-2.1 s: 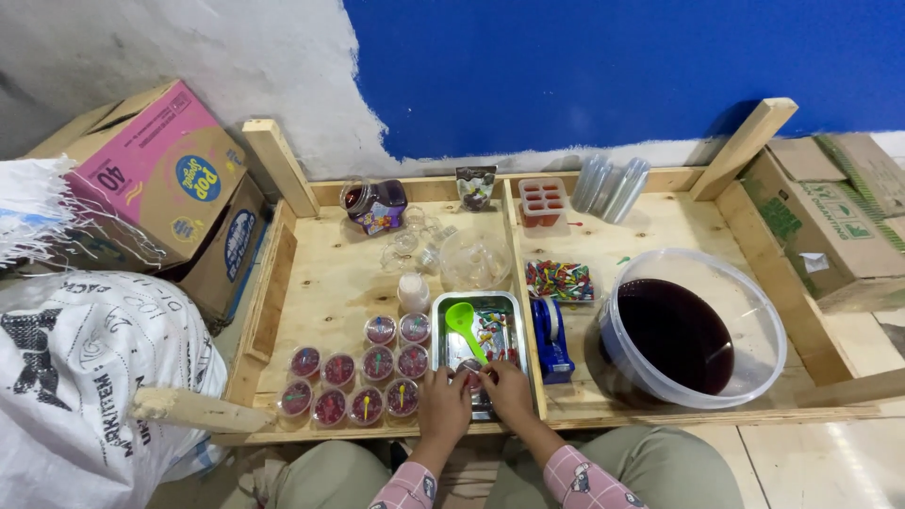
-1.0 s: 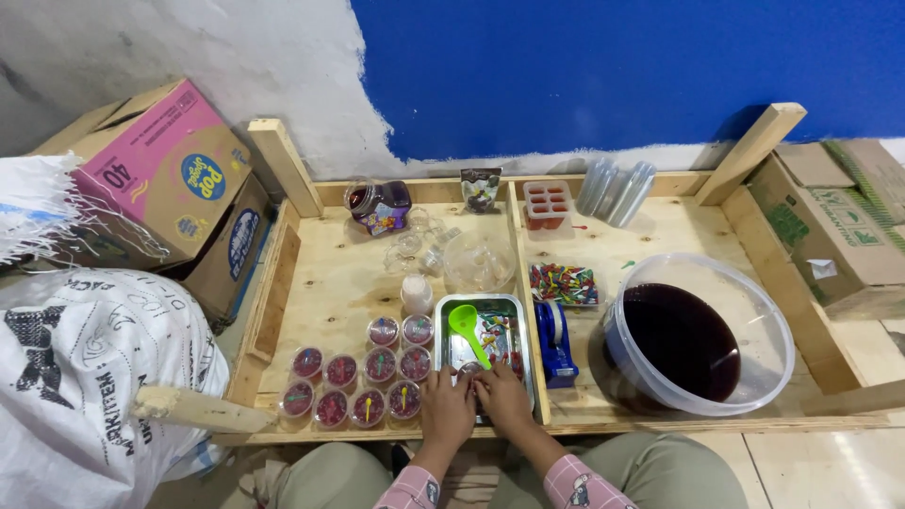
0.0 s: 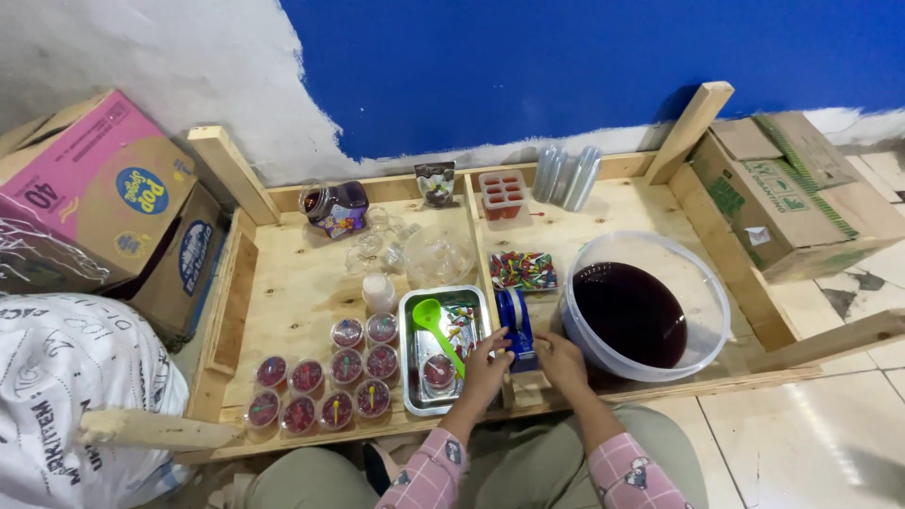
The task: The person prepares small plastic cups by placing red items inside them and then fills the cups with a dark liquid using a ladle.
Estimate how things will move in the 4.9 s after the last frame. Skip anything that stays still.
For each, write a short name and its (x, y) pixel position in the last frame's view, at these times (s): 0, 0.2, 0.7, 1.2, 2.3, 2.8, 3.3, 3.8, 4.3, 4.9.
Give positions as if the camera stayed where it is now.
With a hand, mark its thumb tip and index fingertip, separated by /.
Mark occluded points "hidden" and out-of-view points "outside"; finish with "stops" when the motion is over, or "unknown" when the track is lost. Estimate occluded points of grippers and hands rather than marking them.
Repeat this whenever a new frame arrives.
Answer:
left hand: (510, 357)/(506, 330) (528, 350)/(520, 326) (527, 348)/(523, 337) (529, 369)/(536, 359) (533, 382)/(531, 368) (535, 385)/(531, 369) (506, 377)/(508, 364) (431, 392)/(433, 380) (432, 383)/(432, 380) (432, 379)/(431, 374)
right hand: (535, 349)/(535, 339) (528, 345)/(533, 346) (528, 344)/(533, 348) (537, 355)/(535, 365) (536, 366)/(533, 374) (535, 359)/(534, 365) (513, 360)/(516, 364) (439, 391)/(440, 384) (442, 382)/(443, 378) (439, 371)/(441, 371)

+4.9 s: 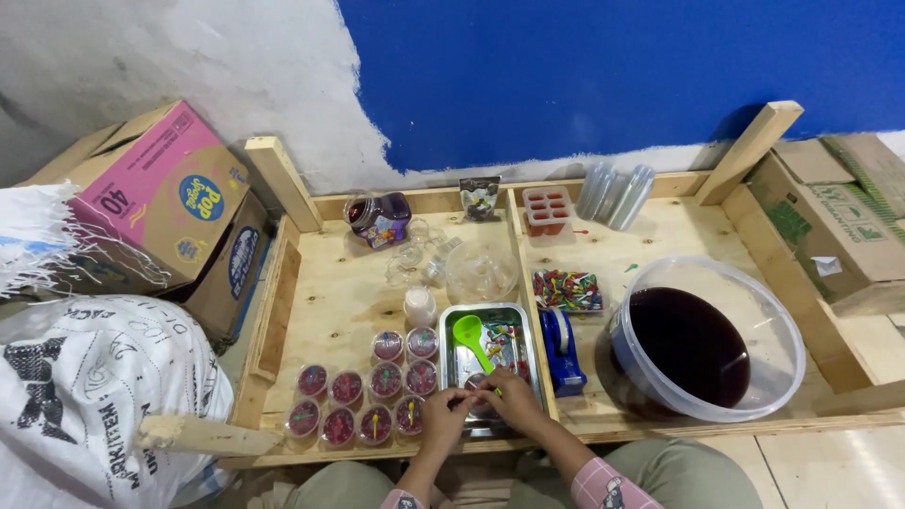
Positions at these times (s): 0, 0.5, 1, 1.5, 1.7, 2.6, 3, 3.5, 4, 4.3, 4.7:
lidded plastic cup with red filling: (478, 386) (478, 386) (483, 397) (482, 398) (484, 401) (479, 395) (478, 393) (466, 385) (397, 364) (367, 360) (348, 348)
left hand: (473, 402)/(471, 397) (470, 389)/(469, 386) (469, 400)/(466, 393) (475, 407)/(466, 392) (476, 410)/(474, 392) (478, 418)/(471, 395) (475, 416)/(472, 386) (459, 404)/(439, 368) (385, 380)/(377, 370) (352, 375)/(349, 365) (336, 356)/(328, 347)
right hand: (480, 395)/(483, 394) (479, 384)/(478, 387) (486, 383)/(485, 386) (485, 383)/(488, 382) (485, 384)/(487, 382) (480, 387)/(490, 377) (482, 380)/(490, 379) (476, 370)/(482, 370) (410, 362)/(419, 359) (379, 355)/(382, 351) (366, 342)/(368, 341)

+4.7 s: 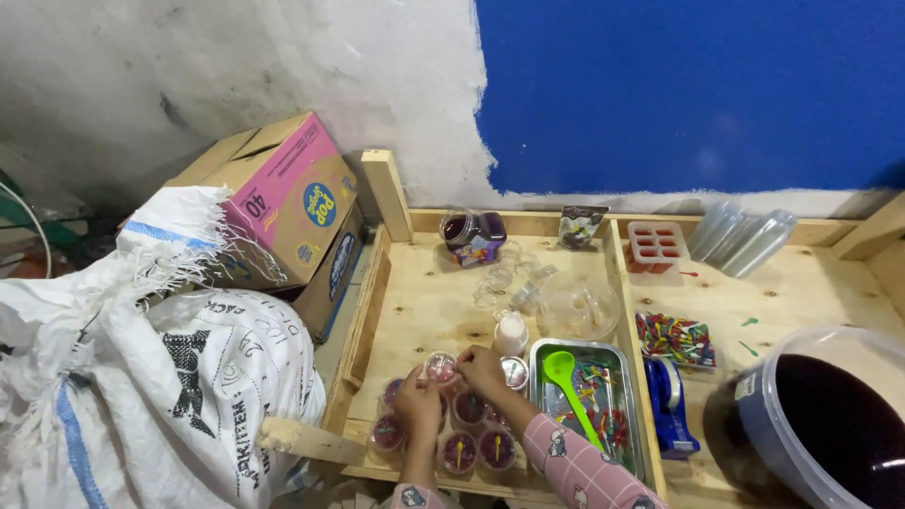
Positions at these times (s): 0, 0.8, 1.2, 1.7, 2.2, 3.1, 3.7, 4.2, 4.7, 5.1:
green plastic ladle: (571, 393) (571, 393) (571, 393) (571, 393) (571, 393) (571, 393) (573, 394) (582, 395) (607, 402) (790, 404)
clear open plastic cup: hidden hidden (511, 325) (513, 324) (527, 368) (577, 425) (575, 426) (572, 427) (577, 427) (634, 407)
left hand: (431, 379)/(422, 368) (437, 374)/(427, 360) (494, 369)/(486, 332) (520, 362)/(491, 321) (554, 369)/(515, 346) (586, 443)/(564, 401) (589, 437)/(560, 401) (585, 436)/(561, 404) (596, 435)/(562, 401) (666, 417)/(613, 372)
right hand: (458, 367)/(460, 366) (459, 363)/(465, 349) (511, 340)/(511, 323) (528, 338)/(527, 312) (560, 351)/(569, 348) (585, 456)/(577, 439) (592, 451)/(585, 444) (600, 447)/(595, 413) (633, 423)/(629, 409) (844, 459)/(858, 436)

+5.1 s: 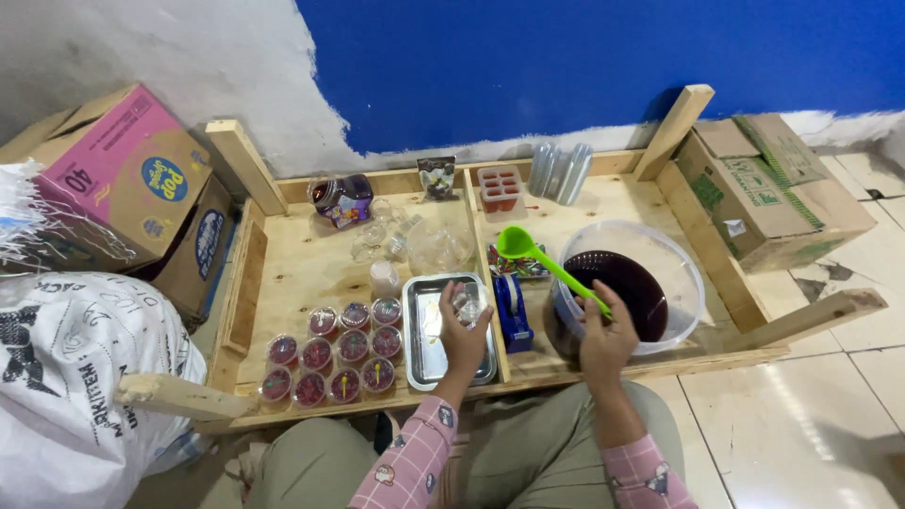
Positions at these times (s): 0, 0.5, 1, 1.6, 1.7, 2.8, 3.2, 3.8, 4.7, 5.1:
green plastic ladle: (547, 264) (641, 282) (613, 285) (594, 288) (589, 279) (601, 273) (611, 301) (632, 298) (653, 267) (549, 267)
clear open plastic cup: (467, 304) (524, 300) (530, 303) (528, 305) (527, 306) (519, 312) (518, 311) (539, 308) (514, 304) (455, 317)
left hand: (490, 306)/(449, 280) (547, 308)/(506, 272) (551, 311)/(512, 275) (545, 318)/(509, 279) (545, 319)/(509, 280) (537, 324)/(503, 291) (536, 326)/(503, 293) (557, 326)/(526, 289) (533, 325)/(508, 287) (474, 330)/(441, 300)
right hand: (592, 300)/(597, 281) (656, 284)/(660, 278) (605, 290)/(606, 282) (599, 287)/(595, 280) (597, 279)/(594, 272) (613, 271)/(610, 264) (608, 305)/(606, 298) (657, 262)/(663, 272) (744, 249)/(729, 256) (629, 237)/(612, 250)

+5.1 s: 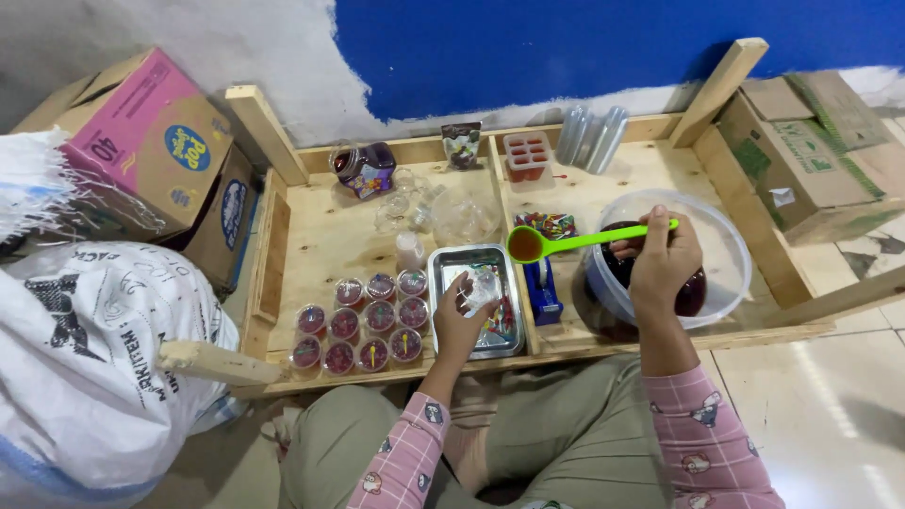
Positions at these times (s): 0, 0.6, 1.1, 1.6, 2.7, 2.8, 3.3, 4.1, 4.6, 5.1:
green plastic ladle: (578, 240) (478, 266) (476, 263) (468, 263) (687, 254) (682, 261) (684, 278) (559, 257) (495, 264) (485, 263)
clear open plastic cup: (478, 290) (441, 294) (438, 294) (441, 293) (567, 289) (567, 290) (555, 291) (475, 289) (451, 288) (449, 287)
left hand: (497, 303)/(463, 272) (463, 306)/(427, 279) (466, 306)/(428, 277) (465, 304)/(428, 277) (589, 303)/(560, 265) (592, 305)/(560, 268) (576, 306)/(548, 269) (498, 301)/(463, 270) (473, 301)/(438, 271) (472, 301)/(437, 271)
right hand: (670, 209)/(649, 222) (541, 248)/(526, 258) (523, 271)/(515, 272) (513, 301)/(512, 290) (724, 247)/(723, 250) (713, 252)/(714, 257) (768, 265)/(745, 273) (640, 234)/(623, 247) (551, 251)/(540, 260) (535, 265)/(524, 270)

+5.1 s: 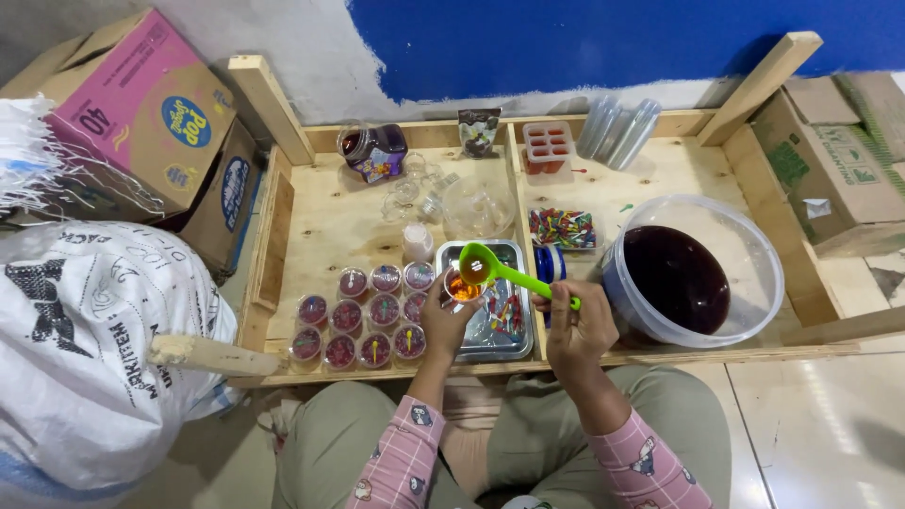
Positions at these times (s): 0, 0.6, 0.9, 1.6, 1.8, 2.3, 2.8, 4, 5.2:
green plastic ladle: (509, 274) (496, 275) (498, 276) (595, 262) (684, 260) (714, 282) (707, 288) (507, 288) (487, 287)
clear open plastic cup: (461, 287) (459, 287) (460, 287) (491, 284) (515, 288) (581, 295) (572, 298) (462, 296) (460, 295)
left hand: (486, 304)/(449, 269) (485, 300)/(448, 268) (486, 300)/(450, 267) (514, 304)/(480, 264) (541, 305)/(507, 264) (602, 318)/(573, 272) (597, 322)/(567, 275) (488, 316)/(451, 280) (487, 310)/(449, 275)
right hand: (565, 281)/(553, 285) (530, 300)/(529, 303) (530, 305)/(529, 307) (686, 277)/(657, 280) (778, 293)/(752, 288) (753, 276)/(750, 281) (795, 283)/(768, 291) (570, 285)/(555, 293) (515, 336)/(515, 330)

